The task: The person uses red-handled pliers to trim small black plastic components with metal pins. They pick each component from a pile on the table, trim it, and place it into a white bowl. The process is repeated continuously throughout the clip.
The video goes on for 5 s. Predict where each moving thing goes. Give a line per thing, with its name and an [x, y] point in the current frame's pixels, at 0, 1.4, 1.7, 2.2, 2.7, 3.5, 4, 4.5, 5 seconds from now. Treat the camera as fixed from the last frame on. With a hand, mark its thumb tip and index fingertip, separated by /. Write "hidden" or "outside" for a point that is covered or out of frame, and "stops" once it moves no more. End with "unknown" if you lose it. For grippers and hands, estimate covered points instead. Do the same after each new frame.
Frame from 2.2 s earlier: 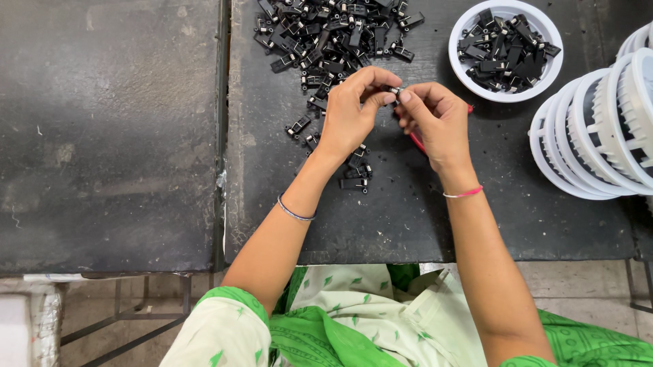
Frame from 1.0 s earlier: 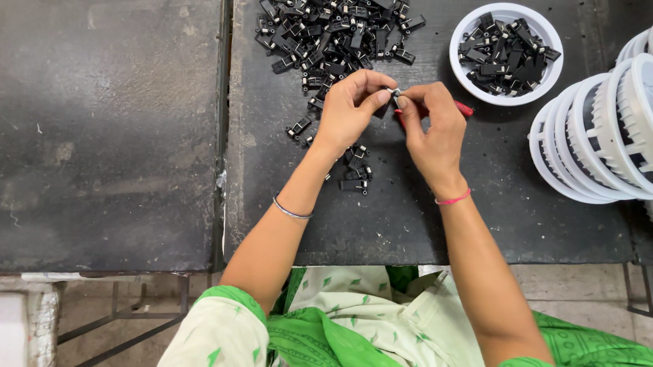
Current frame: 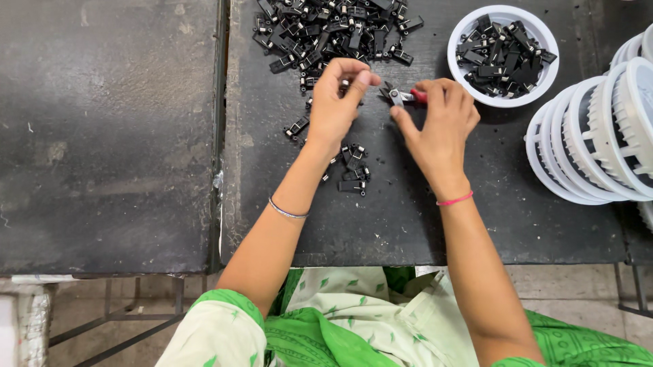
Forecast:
red-handled pliers: [410, 104] [354, 149] [358, 149] [359, 151] [359, 149] [422, 114] stops
black plastic component with metal pins: [345, 86] [330, 104] [330, 105] [328, 108] [328, 109] [365, 101] [380, 104] [387, 106] [390, 109]
left hand: [367, 75]/[367, 72] [355, 96]/[359, 92] [355, 96]/[360, 93] [356, 98]/[361, 94] [359, 100]/[363, 96] [394, 100]/[394, 89] [377, 92]/[384, 76] [382, 96]/[384, 78] [388, 99]/[383, 76]
right hand: [396, 113]/[420, 89] [360, 126]/[376, 96] [362, 128]/[377, 99] [363, 131]/[376, 107] [367, 129]/[380, 118] [402, 102]/[407, 94] [420, 93]/[420, 91] [407, 97]/[403, 88] [402, 100]/[413, 86]

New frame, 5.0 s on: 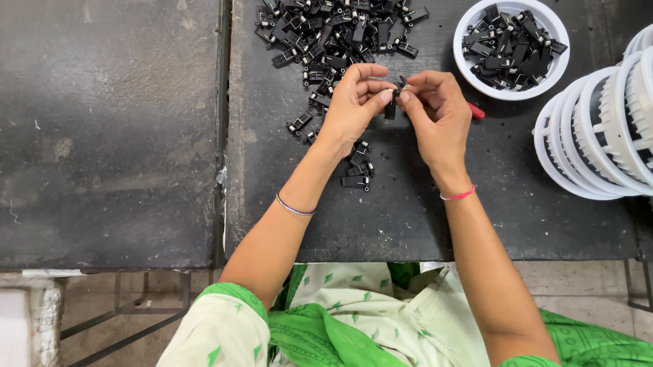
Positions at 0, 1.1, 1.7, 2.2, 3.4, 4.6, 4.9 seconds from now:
left hand: [389, 93]/[384, 71] [389, 98]/[380, 73] [391, 90]/[378, 59] [385, 100]/[376, 68] [376, 90]/[376, 93] [315, 54]/[314, 51] [346, 92]/[340, 78]
right hand: [403, 95]/[414, 80] [404, 100]/[421, 104] [408, 91]/[426, 84] [397, 102]/[417, 99] [400, 98]/[423, 96] [464, 86]/[475, 83] [435, 93]/[446, 89]

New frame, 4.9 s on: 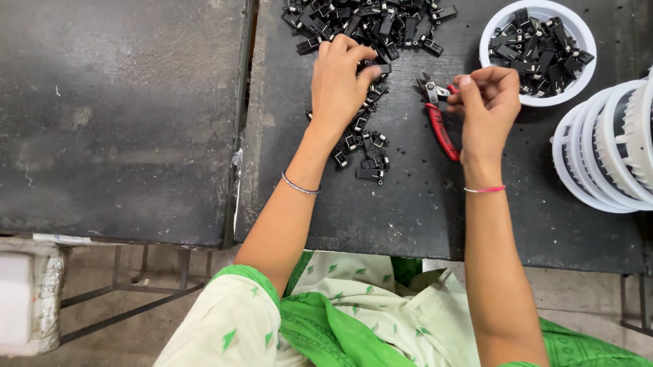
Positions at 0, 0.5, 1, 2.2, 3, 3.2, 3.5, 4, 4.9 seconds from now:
red-handled pliers: [437, 109] [437, 109] [437, 109] [437, 109] [437, 109] [437, 109] [437, 109] [435, 100] [455, 104]
black plastic component with metal pins: [377, 69] [421, 82] [427, 80] [417, 94] [411, 92] [423, 82] [395, 85] [378, 78] [370, 87]
left hand: [376, 72]/[372, 57] [413, 89]/[417, 70] [417, 82]/[412, 44] [420, 79]/[423, 74] [414, 76]/[418, 70] [408, 74]/[414, 67] [401, 67]/[402, 62] [407, 71]/[408, 66] [399, 79]/[404, 70]
right hand: [466, 78]/[478, 76] [439, 86]/[450, 75] [435, 85]/[440, 79] [435, 85]/[437, 83] [431, 86]/[433, 85] [444, 83]/[445, 82] [445, 84]/[439, 84] [425, 96]/[445, 82] [433, 99]/[463, 83]

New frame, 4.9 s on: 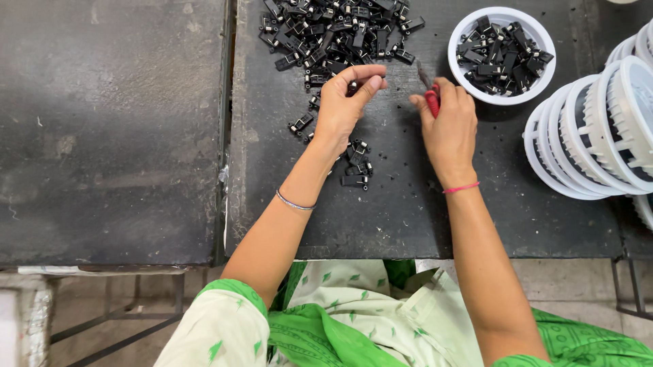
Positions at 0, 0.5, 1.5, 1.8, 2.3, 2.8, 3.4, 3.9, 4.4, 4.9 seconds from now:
red-handled pliers: [432, 97] [400, 105] [398, 109] [399, 109] [396, 111] [409, 105] [422, 97] stops
black plastic component with metal pins: [353, 89] [349, 86] [347, 87] [347, 87] [345, 90] [340, 89] [369, 86] [379, 87] [392, 93] [394, 97]
left hand: [379, 79]/[383, 71] [373, 77]/[378, 73] [374, 80]/[377, 75] [374, 81]/[377, 77] [371, 84]/[374, 79] [366, 83]/[371, 78] [395, 84]/[400, 77] [383, 80]/[388, 62] [391, 82]/[398, 74] [394, 86]/[400, 78]
right hand: [413, 96]/[439, 79] [378, 107]/[398, 76] [374, 110]/[393, 83] [374, 110]/[393, 83] [373, 113]/[390, 91] [386, 100]/[405, 87] [407, 84]/[412, 73] [429, 76]/[432, 74] [412, 83]/[412, 75] [411, 84]/[421, 73]

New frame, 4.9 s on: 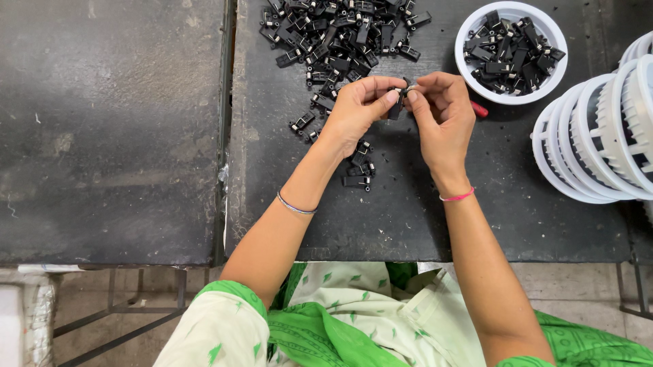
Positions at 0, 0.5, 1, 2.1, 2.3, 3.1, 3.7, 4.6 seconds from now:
black plastic component with metal pins: [395, 106] [394, 107] [387, 104] [380, 100] [368, 104] [506, 24] stops
left hand: [395, 94]/[402, 85] [395, 96]/[401, 87] [389, 97]/[389, 87] [332, 61]/[331, 46] [305, 56]/[302, 42] [361, 71]/[371, 56] [371, 93]/[363, 76] [387, 77]/[384, 67]
right hand: [412, 93]/[424, 81] [406, 96]/[418, 91] [404, 98]/[422, 88] [394, 104]/[391, 84] [375, 111]/[369, 85] [533, 12]/outside [439, 55]/[442, 52] [403, 70]/[396, 69]

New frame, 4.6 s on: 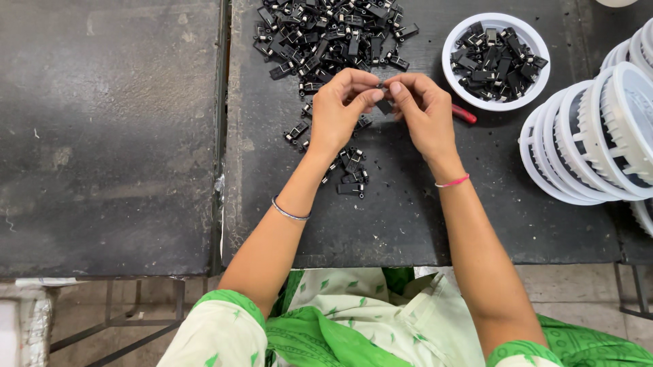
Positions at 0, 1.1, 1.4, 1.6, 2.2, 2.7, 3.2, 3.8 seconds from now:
red-handled pliers: [428, 112] [428, 112] [428, 112] [428, 112] [428, 112] [428, 112] [413, 113] [418, 104]
black plastic component with metal pins: [383, 100] [372, 97] [369, 92] [370, 107] [376, 95] [347, 99] [338, 95] [343, 99]
left hand: [379, 91]/[376, 82] [375, 97]/[373, 83] [370, 95]/[368, 81] [373, 95]/[369, 77] [380, 96]/[377, 69] [366, 86]/[370, 85] [357, 83]/[361, 81] [367, 88]/[370, 80]
right hand: [394, 84]/[388, 83] [390, 99]/[395, 98] [387, 94]/[387, 95] [387, 102]/[391, 100] [396, 101]/[399, 100] [403, 94]/[398, 96] [392, 111]/[410, 97] [418, 112]/[431, 92]

